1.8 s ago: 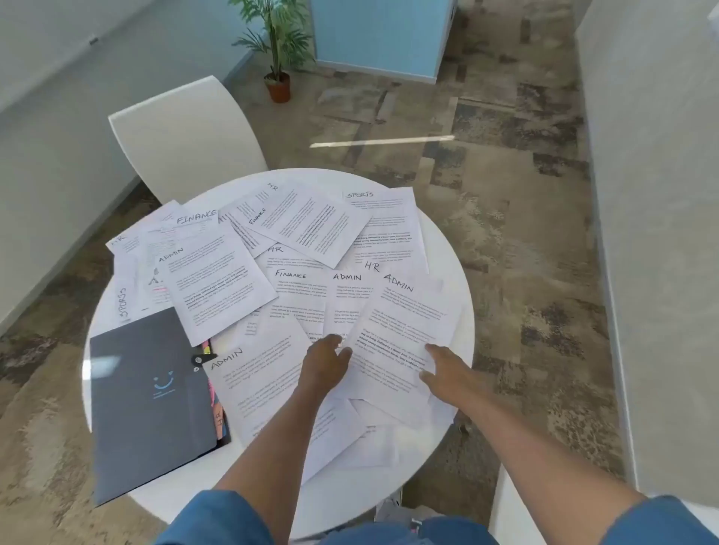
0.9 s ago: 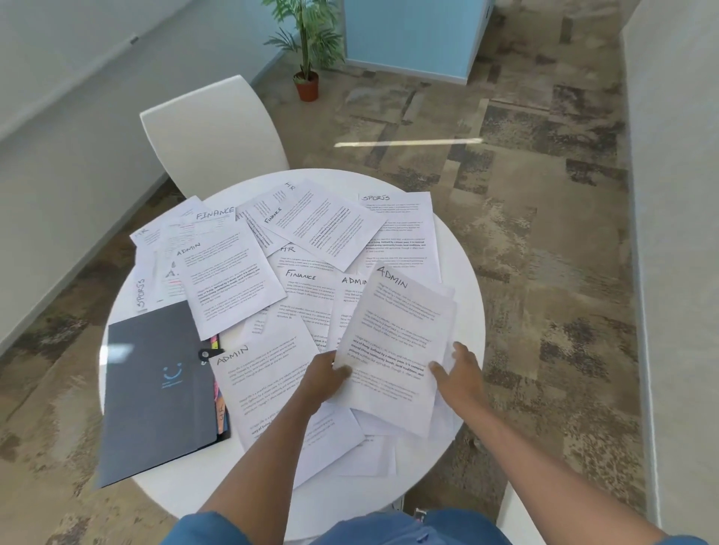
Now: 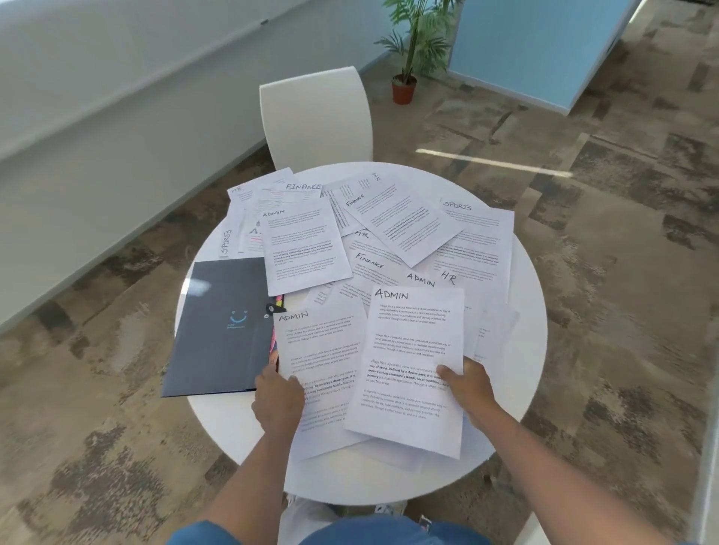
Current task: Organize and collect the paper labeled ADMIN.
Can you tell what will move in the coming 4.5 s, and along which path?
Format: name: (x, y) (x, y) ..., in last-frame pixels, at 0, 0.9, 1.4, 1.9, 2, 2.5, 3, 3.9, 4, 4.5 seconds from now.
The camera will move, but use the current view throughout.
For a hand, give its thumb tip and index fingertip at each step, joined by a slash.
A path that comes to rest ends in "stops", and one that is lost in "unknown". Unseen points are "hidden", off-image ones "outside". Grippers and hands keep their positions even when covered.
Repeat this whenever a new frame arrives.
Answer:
ADMIN paper sheet: (410, 366) (388, 370) (372, 383) (371, 393) (373, 391) (378, 383) (345, 369) (326, 356) (330, 353) (304, 353)
ADMIN paper sheet: (322, 376) (308, 379) hidden hidden hidden hidden hidden hidden hidden hidden
ADMIN paper sheet: (433, 282) (433, 282) (433, 282) (433, 282) (433, 282) (433, 282) (443, 338) (449, 316) (426, 324) (376, 361)
left hand: (290, 380)/(279, 374) (285, 385)/(300, 368) (319, 356)/(327, 369) (342, 371)/(346, 384) (344, 380)/(345, 382) (337, 382)/(339, 377) (310, 371)/(315, 368) (294, 357)/(300, 355) (300, 355)/(305, 355) (310, 361)/(314, 360)
right hand: (441, 366)/(440, 360) (415, 366)/(414, 362) (399, 374)/(398, 370) (400, 385)/(398, 379) (402, 384)/(401, 377) (422, 380)/(426, 374) (441, 374)/(480, 355) (462, 348)/(463, 339) (447, 353)/(448, 343) (401, 377)/(401, 368)

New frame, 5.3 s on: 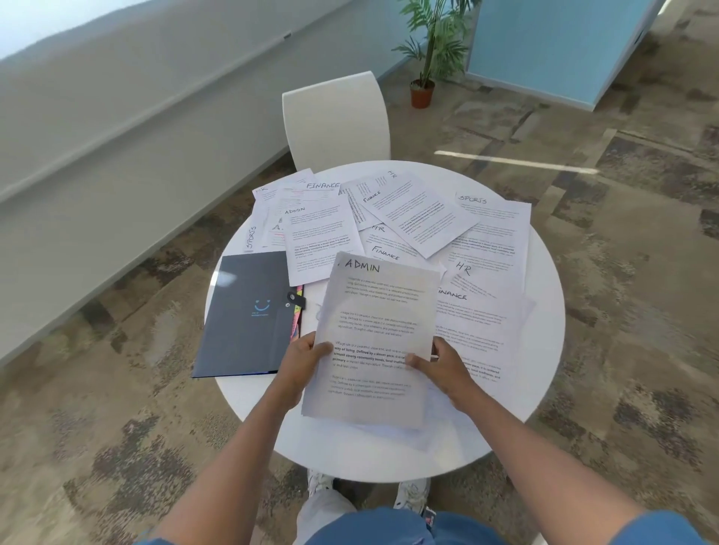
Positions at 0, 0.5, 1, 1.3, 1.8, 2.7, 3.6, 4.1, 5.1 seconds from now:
ADMIN paper sheet: (374, 339) (378, 312) (388, 322) (387, 319) (392, 315) (364, 301) (264, 279) (247, 275) (262, 291)
ADMIN paper sheet: (321, 236) (321, 236) (321, 236) (321, 236) (321, 236) (321, 236) (321, 236) (312, 235) (359, 193)
left hand: (328, 348)/(335, 347) (343, 325)/(344, 319) (358, 324)/(359, 320) (368, 321)/(367, 316) (372, 323)/(372, 315) (342, 325)/(345, 323) (252, 308)/(253, 306) (236, 306)/(237, 304) (248, 315)/(250, 312)
right hand: (403, 356)/(415, 341) (405, 322)/(411, 310) (426, 323)/(424, 320) (422, 324)/(422, 315) (431, 323)/(428, 316) (401, 296)/(400, 290) (348, 265)/(368, 265) (336, 269)/(363, 250) (396, 234)/(398, 230)

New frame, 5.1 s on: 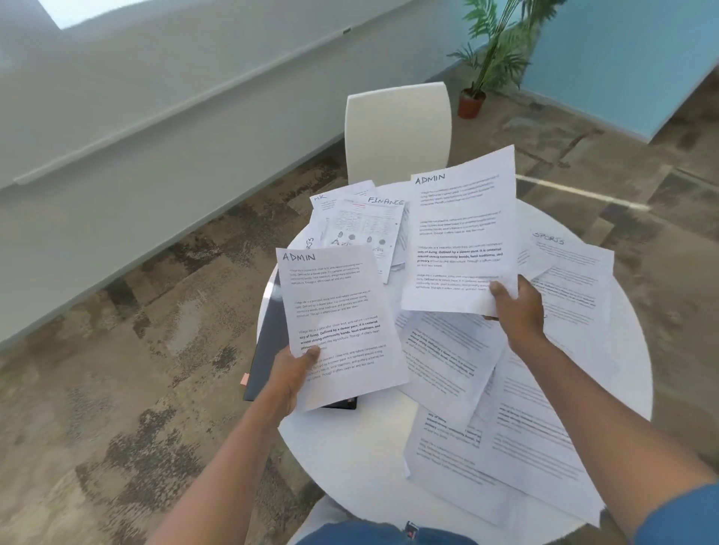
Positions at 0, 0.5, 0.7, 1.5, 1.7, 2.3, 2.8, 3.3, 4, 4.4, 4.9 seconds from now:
ADMIN paper sheet: (340, 326) (374, 331) (389, 334) hidden hidden hidden hidden hidden hidden hidden hidden
ADMIN paper sheet: (462, 234) (454, 338) (470, 344) (497, 364) (503, 367) (528, 370) (507, 384) (491, 375) (427, 366) (443, 369) (436, 367)
dark gray smiley folder: (270, 343) (270, 343) (270, 343) (270, 343) (270, 343) (270, 343) (270, 343) (270, 343) (270, 343) (309, 326) (305, 325)
left hand: (319, 348)/(319, 343) (382, 360)/(387, 355) (404, 355)/(410, 354) (449, 374)/(448, 368) (454, 379)/(457, 374) (473, 383)/(470, 371) (462, 398)/(464, 384) (445, 374)/(449, 369) (367, 333)/(373, 344) (355, 368)/(326, 341) (344, 375)/(332, 328)
right hand: (495, 283)/(495, 277) (494, 370)/(492, 367) (504, 378)/(502, 377) (527, 403)/(529, 396) (533, 388)/(533, 377) (538, 384)/(548, 369) (527, 398)/(528, 386) (512, 383)/(514, 373) (455, 371)/(457, 359) (472, 379)/(475, 374) (465, 374)/(467, 369)

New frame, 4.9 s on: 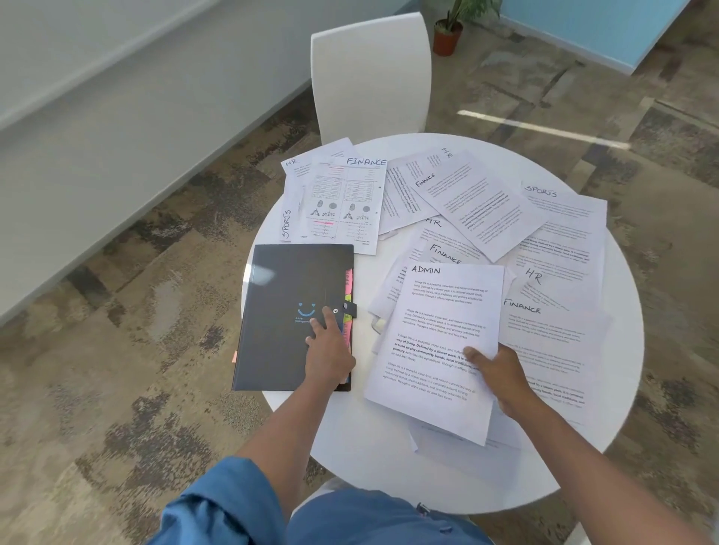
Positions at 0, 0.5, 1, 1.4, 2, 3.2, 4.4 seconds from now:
ADMIN paper sheet: (438, 346) (431, 342) (429, 343) (425, 343) (423, 345) (437, 346) (395, 333)
left hand: (341, 358)/(323, 310) (324, 347)/(328, 331) (328, 352)/(306, 321) (301, 355)/(302, 309) (315, 351)/(301, 322) (328, 367)/(306, 326) (299, 364)/(305, 319)
right hand: (466, 347)/(468, 341) (459, 342)/(462, 334) (457, 344)/(458, 335) (453, 344)/(455, 334) (452, 345)/(453, 336) (466, 348)/(466, 339) (425, 332)/(425, 323)

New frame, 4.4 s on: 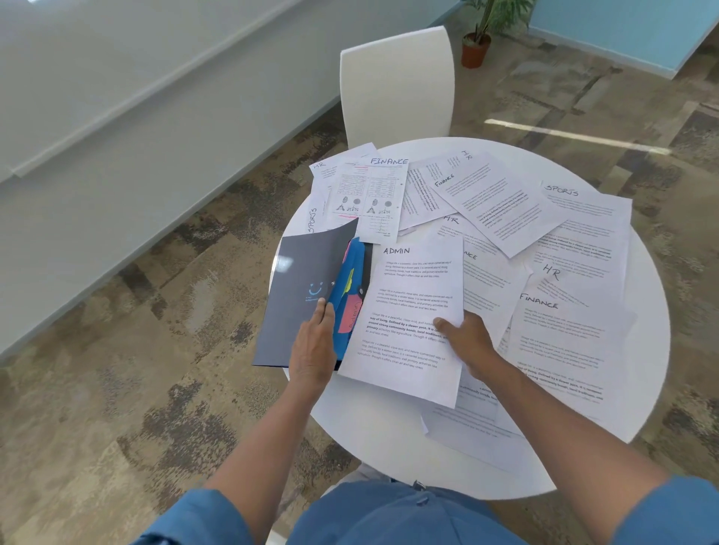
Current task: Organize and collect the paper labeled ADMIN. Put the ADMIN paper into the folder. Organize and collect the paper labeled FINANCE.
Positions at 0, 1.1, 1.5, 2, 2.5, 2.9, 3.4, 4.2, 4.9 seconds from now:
ADMIN paper sheet: (408, 318) (351, 302) hidden hidden hidden hidden hidden hidden hidden
FINANCE paper sheet: (565, 357) (565, 357) (565, 357) (565, 357) (565, 357) (565, 357) (565, 357) (566, 373) (570, 368)
left hand: (317, 342)/(324, 302) (311, 328)/(320, 289) (309, 330)/(321, 290) (322, 329)/(329, 290) (352, 338)/(357, 301) (364, 340)/(369, 309) (424, 357)/(429, 337) (529, 388)/(506, 359) (530, 379)/(536, 384)
right hand: (436, 317)/(437, 310) (362, 293)/(365, 290) (342, 290)/(341, 294) (363, 296)/(365, 292) (375, 313)/(377, 294) (414, 336)/(414, 322) (506, 366)/(503, 354) (607, 408)/(623, 396) (609, 396)/(618, 402)

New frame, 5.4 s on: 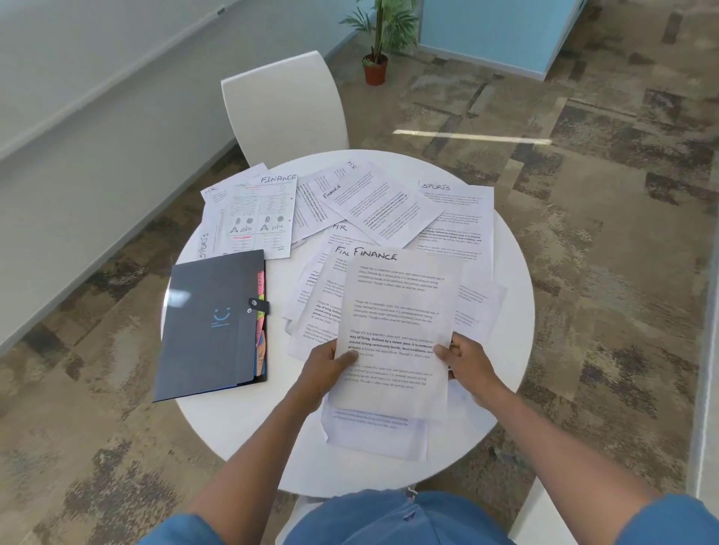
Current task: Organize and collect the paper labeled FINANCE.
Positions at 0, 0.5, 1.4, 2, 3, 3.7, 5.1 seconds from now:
FINANCE paper sheet: (395, 333) (310, 335) (265, 313) (276, 311) hidden (321, 259) hidden
FINANCE paper sheet: (324, 301) (324, 301) (344, 300) (367, 274) (333, 315) (319, 320) (326, 309)
left hand: (354, 352)/(359, 350) (269, 348)/(276, 351) (227, 317)/(232, 324) (238, 320)/(244, 326) (294, 332)/(299, 332) (288, 343)/(296, 333) (296, 322)/(297, 311)
right hand: (435, 347)/(429, 342) (389, 335)/(384, 330) (374, 326)/(380, 317) (405, 296)/(404, 290) (379, 322)/(377, 320) (348, 325)/(362, 299) (371, 309)/(368, 308)

